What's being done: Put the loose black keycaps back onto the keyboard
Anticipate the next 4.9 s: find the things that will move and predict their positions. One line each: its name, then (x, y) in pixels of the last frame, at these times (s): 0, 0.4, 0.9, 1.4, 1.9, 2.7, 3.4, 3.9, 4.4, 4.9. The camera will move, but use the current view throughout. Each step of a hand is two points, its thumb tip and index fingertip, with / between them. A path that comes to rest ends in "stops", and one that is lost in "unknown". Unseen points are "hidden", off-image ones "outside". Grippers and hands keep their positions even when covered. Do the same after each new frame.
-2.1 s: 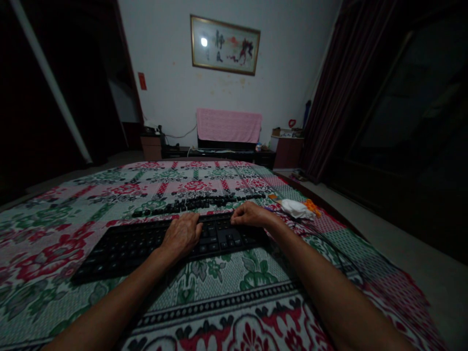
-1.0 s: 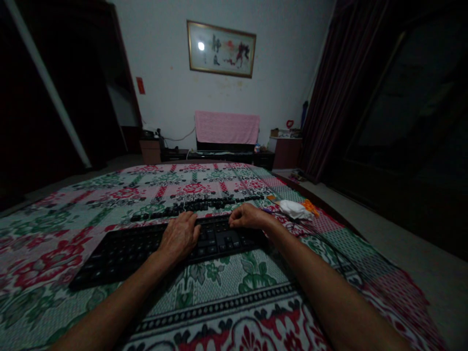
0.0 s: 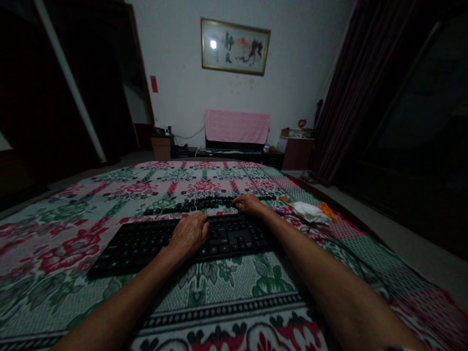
black keycap: hidden hidden hidden hidden hidden (239, 200) (235, 207) (238, 215) stops
left hand: (208, 223)/(208, 219) (207, 223)/(209, 218) (207, 223)/(208, 220) (208, 223)/(209, 219) (208, 223)/(209, 219) (208, 223)/(209, 219) (207, 223)/(209, 219) (208, 224)/(209, 219) (208, 223)/(209, 217) (219, 224)/(220, 221)
right hand: (238, 206)/(231, 204) (236, 206)/(235, 206) (241, 209)/(240, 211) (248, 205)/(248, 208) (246, 208)/(240, 207) (241, 208)/(236, 201) (239, 214)/(232, 210) (242, 219)/(237, 214) stops

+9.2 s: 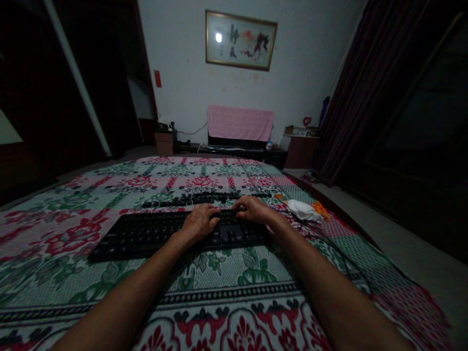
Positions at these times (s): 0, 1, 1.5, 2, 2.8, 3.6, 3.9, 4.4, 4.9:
black keycap: (236, 211) (236, 212) (230, 215) (227, 217) (223, 211) stops
right hand: (240, 215)/(233, 210) (241, 215)/(233, 211) (235, 217)/(228, 218) (233, 220)/(226, 220) (228, 212)/(223, 212) (224, 211)/(221, 208) (225, 212)/(221, 208) (227, 213)/(222, 209) (224, 209)/(223, 208)

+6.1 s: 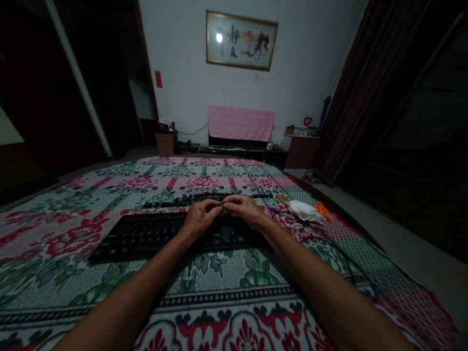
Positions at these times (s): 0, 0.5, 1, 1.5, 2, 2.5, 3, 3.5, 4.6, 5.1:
black keycap: (222, 205) (222, 209) (231, 215) (232, 218) stops
left hand: (222, 208)/(222, 206) (221, 211)/(222, 209) (217, 209)/(221, 207) (213, 216)/(217, 214) (214, 217)/(218, 216) (214, 217)/(218, 216) (214, 217)/(217, 215) (214, 217)/(217, 216) (203, 212)/(204, 211) (203, 212)/(204, 211)
right hand: (224, 206)/(224, 203) (226, 212)/(218, 208) (236, 220)/(232, 220) (237, 223)/(233, 223) (235, 223)/(231, 222) (235, 223)/(231, 223) (232, 219)/(232, 222) (232, 220)/(232, 222) (234, 208)/(230, 208) (229, 204)/(224, 199)

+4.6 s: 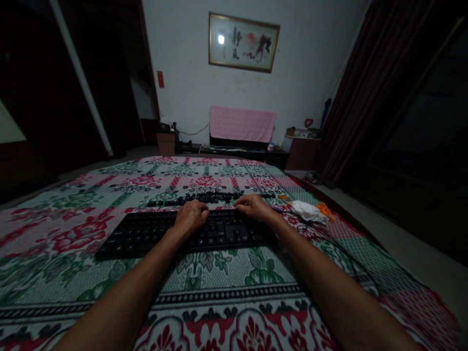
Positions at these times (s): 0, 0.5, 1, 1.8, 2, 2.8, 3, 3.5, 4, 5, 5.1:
black keycap: hidden hidden hidden hidden hidden (239, 202) (239, 202) (238, 202) (238, 202) (227, 215) (225, 214)
right hand: (237, 207)/(233, 207) (232, 203)/(227, 198) (230, 202)/(230, 203) (245, 202)/(237, 196) (243, 204)/(236, 200) (246, 204)/(236, 201) (242, 203)/(238, 201) (241, 206)/(237, 201) (241, 205)/(237, 203) (232, 216)/(226, 219) (230, 217)/(223, 217)

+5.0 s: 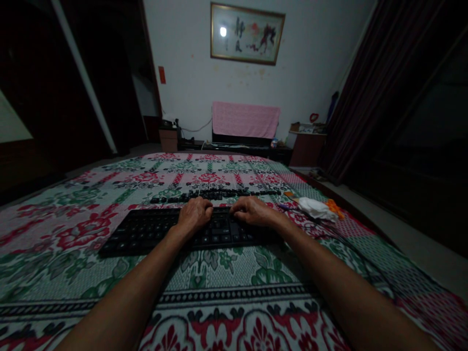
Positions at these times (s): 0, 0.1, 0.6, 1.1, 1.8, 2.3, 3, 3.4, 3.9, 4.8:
black keycap: (232, 213) (230, 212) (221, 219) (229, 199) (228, 200) (226, 200) (226, 208) (232, 213) (233, 217) (233, 219)
left hand: (212, 207)/(212, 207) (212, 208)/(212, 207) (210, 208)/(211, 207) (228, 205)/(231, 198) (227, 204)/(230, 203) (226, 201)/(226, 200) (225, 212)/(225, 216) (224, 207)/(225, 211) (217, 209)/(219, 212) (218, 209)/(219, 213)
right hand: (238, 214)/(231, 217) (235, 215)/(227, 215) (227, 223)/(220, 222) (233, 199)/(229, 196) (232, 200)/(230, 196) (229, 201)/(228, 199) (233, 213)/(223, 212) (237, 217)/(232, 216) stops

